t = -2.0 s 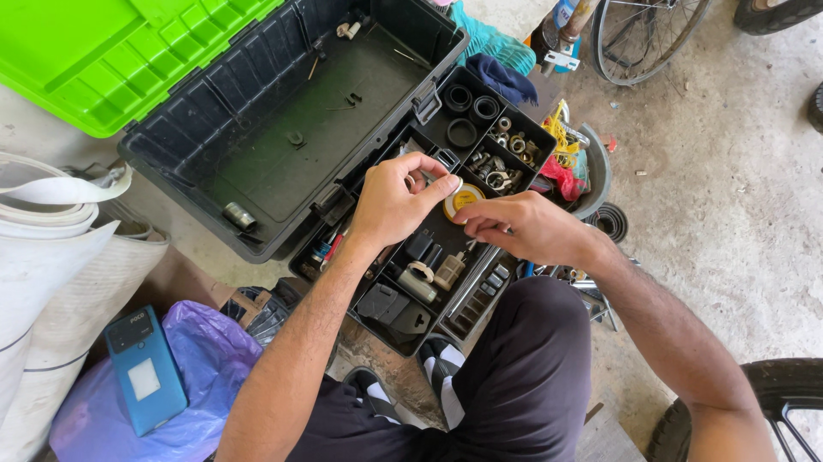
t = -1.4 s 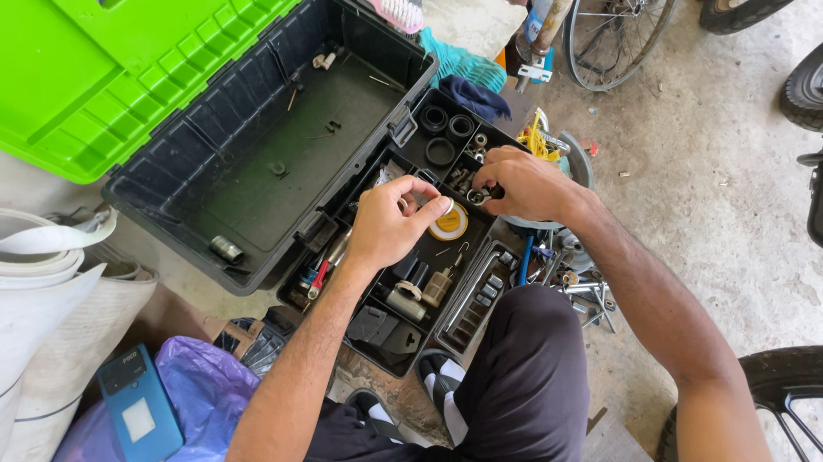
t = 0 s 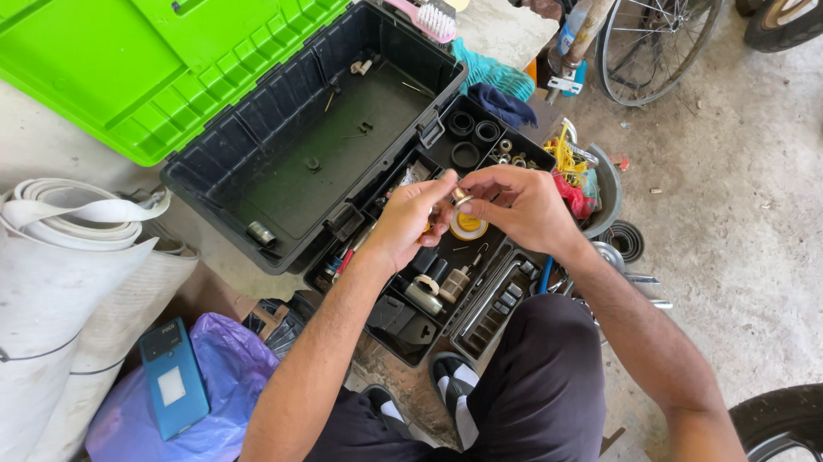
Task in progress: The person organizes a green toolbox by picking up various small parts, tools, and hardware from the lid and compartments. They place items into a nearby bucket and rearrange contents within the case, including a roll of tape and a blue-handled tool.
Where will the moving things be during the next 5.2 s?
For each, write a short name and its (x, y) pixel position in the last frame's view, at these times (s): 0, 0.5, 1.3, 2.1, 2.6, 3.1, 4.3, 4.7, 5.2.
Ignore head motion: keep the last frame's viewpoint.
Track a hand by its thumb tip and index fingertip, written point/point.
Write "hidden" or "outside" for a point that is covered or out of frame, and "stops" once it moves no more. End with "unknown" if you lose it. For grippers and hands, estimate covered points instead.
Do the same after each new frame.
silver flanged bushing: (460, 198) (520, 159) (483, 162) (279, 292) (282, 294) (282, 294) (286, 287) (283, 290) (294, 275)
small metal ring: hidden (404, 187) hidden hidden (292, 208) (277, 213) hidden hidden hidden
small yellow plastic piece: (426, 227) (403, 205) (362, 205) (292, 219) hidden hidden hidden hidden (247, 234)
left hand: (447, 174)/(457, 198) (406, 177)/(409, 170) (375, 164)/(386, 164) (289, 177)/(301, 178) (266, 167)/(310, 182) (237, 176)/(298, 178) (201, 168)/(257, 181) (216, 172)/(267, 186) (217, 180)/(258, 187)
right hand: (464, 206)/(462, 184) (526, 161)/(527, 150) (490, 161)/(494, 148) (291, 280)/(284, 273) (304, 222)/(301, 191) (294, 240)/(277, 222) (302, 294)/(296, 280) (297, 296)/(290, 289) (305, 279)/(303, 270)

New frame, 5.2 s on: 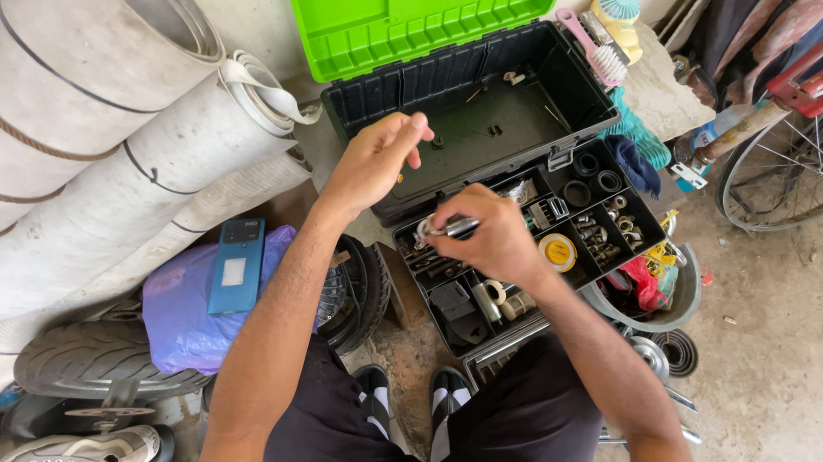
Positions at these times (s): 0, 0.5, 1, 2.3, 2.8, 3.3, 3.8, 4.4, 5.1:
silver flanged bushing: (426, 228) (616, 208) (640, 215) (643, 226) stops
small yellow plastic piece: (399, 178) (478, 230) hidden hidden (625, 214) stops
small white fitting: (509, 77) (509, 77) (509, 77) (509, 77) (509, 77) (509, 77) (509, 77) (519, 82) (530, 88)
left hand: (417, 122)/(429, 144) (521, 211)/(531, 203) (579, 242)/(587, 233) (647, 214)/(637, 214) (645, 204)/(635, 203) (606, 130)/(598, 133) (496, 81)/(504, 71) (482, 97)/(485, 92) (494, 114)/(502, 108)
right hand: (431, 236)/(435, 229) (624, 216)/(638, 206) (656, 227)/(658, 216) (628, 269)/(628, 248) (652, 217)/(655, 205) (656, 193)/(657, 181) (575, 94)/(567, 85) (527, 84)/(514, 74) (543, 79)/(565, 94)

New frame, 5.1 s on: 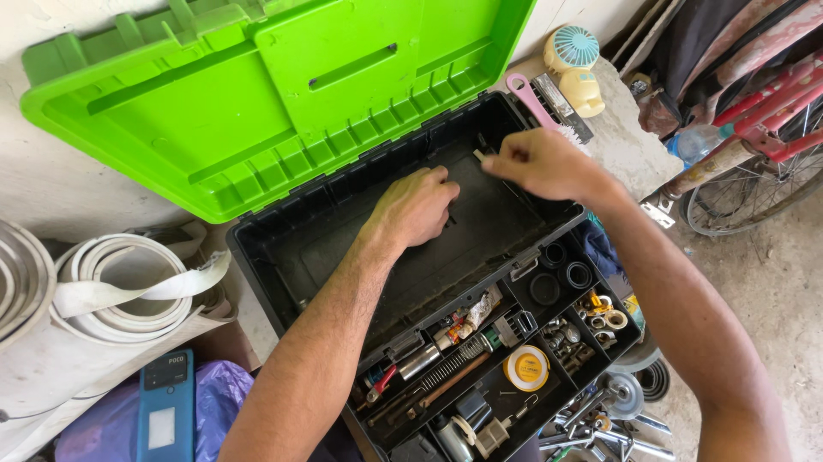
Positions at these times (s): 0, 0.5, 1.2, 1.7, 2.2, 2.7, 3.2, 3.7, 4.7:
small black screws: (451, 221) (454, 219) (466, 215) (493, 222) (483, 295) (417, 311) (415, 330) (463, 362) (453, 329)
thin metal pin: hidden hidden (545, 215) (564, 325) hidden hidden hidden hidden hidden
small white fitting: (481, 157) hidden hidden hidden hidden hidden hidden (584, 345) (515, 325)
left hand: (440, 207)/(449, 198) (453, 228)/(456, 214) (461, 228)/(466, 217) (494, 239)/(494, 230) (477, 322)/(477, 309) (412, 340)/(407, 328) (408, 363)/(405, 348) (466, 396)/(467, 382) (455, 357)/(453, 344)
right hand: (491, 166)/(519, 179) (515, 202)/(517, 194) (555, 222)/(556, 213) (582, 347)/(573, 330) (532, 378)/(525, 365) (413, 416)/(416, 409) (434, 376)/(414, 380) (577, 376)/(577, 350) (523, 342)/(520, 329)

